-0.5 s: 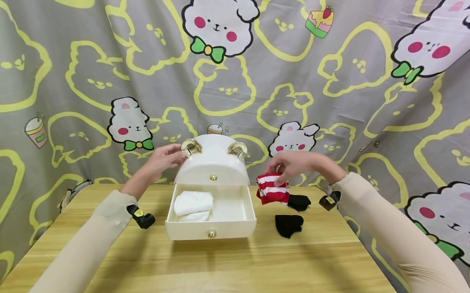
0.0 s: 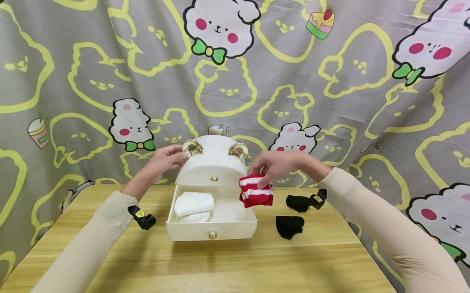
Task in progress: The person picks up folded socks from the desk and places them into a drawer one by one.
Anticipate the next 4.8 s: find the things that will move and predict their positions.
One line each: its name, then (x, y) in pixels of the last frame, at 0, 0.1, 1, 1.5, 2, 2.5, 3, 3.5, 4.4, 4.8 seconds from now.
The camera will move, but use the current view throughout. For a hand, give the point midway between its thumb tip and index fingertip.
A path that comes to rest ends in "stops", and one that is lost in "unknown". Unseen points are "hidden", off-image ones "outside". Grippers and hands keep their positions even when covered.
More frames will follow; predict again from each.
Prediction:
red and white striped folded socks: (256, 191) (252, 192) (233, 209) (230, 212) (230, 212) (230, 211) (229, 211) (229, 207) (228, 196) (228, 196)
white rectangular drawer with gold knob: (212, 220) (212, 220) (212, 220) (212, 220) (212, 220) (212, 220) (212, 220) (212, 220) (213, 216) (214, 207)
right hand: (253, 186) (249, 188) (230, 204) (228, 210) (228, 210) (226, 207) (227, 205) (211, 220) (211, 234) (210, 218)

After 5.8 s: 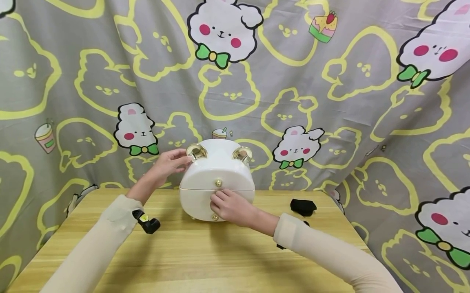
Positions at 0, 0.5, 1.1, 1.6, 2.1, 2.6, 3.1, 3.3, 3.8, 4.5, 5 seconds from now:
white curved drawer with gold knob: (209, 215) (209, 215) (209, 215) (212, 214) (213, 214) (215, 217) (215, 229) (215, 232) stops
right hand: (214, 205) (214, 203) (207, 224) (210, 225) (212, 223) (210, 232) (209, 255) (211, 260) (210, 267) stops

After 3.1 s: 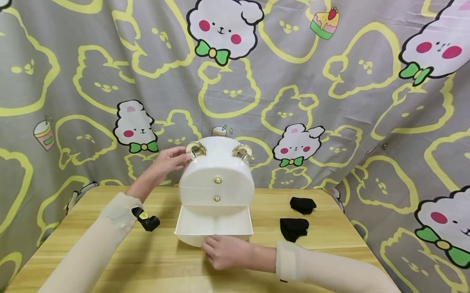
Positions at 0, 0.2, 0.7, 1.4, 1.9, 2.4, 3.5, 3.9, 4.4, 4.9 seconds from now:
right hand: (208, 253) (211, 258) (210, 265) (210, 267) (211, 267) (242, 223) (293, 220) (292, 224) stops

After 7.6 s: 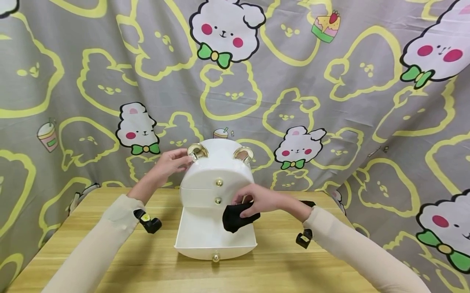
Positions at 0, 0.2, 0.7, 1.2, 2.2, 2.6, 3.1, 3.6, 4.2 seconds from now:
black folded socks: (239, 217) (232, 222) (219, 231) (208, 235) stops
right hand: (237, 214) (228, 218) (216, 228) (205, 233) (205, 235) (204, 235) (204, 235) (203, 233) (205, 228)

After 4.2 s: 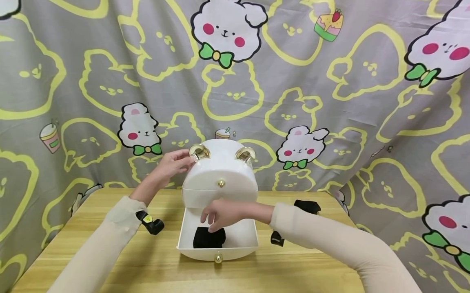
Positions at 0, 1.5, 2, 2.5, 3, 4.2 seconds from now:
right hand: (207, 229) (305, 201) (307, 205) (305, 206) (306, 209) (297, 200)

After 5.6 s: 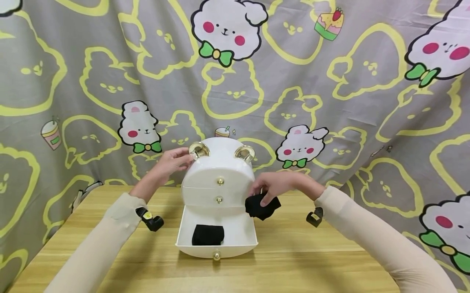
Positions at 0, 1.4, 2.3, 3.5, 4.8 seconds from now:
black folded socks: (262, 206) (242, 232) (233, 235) (230, 235) (230, 234)
right hand: (257, 205) (238, 230) (231, 233) (224, 234) (211, 264)

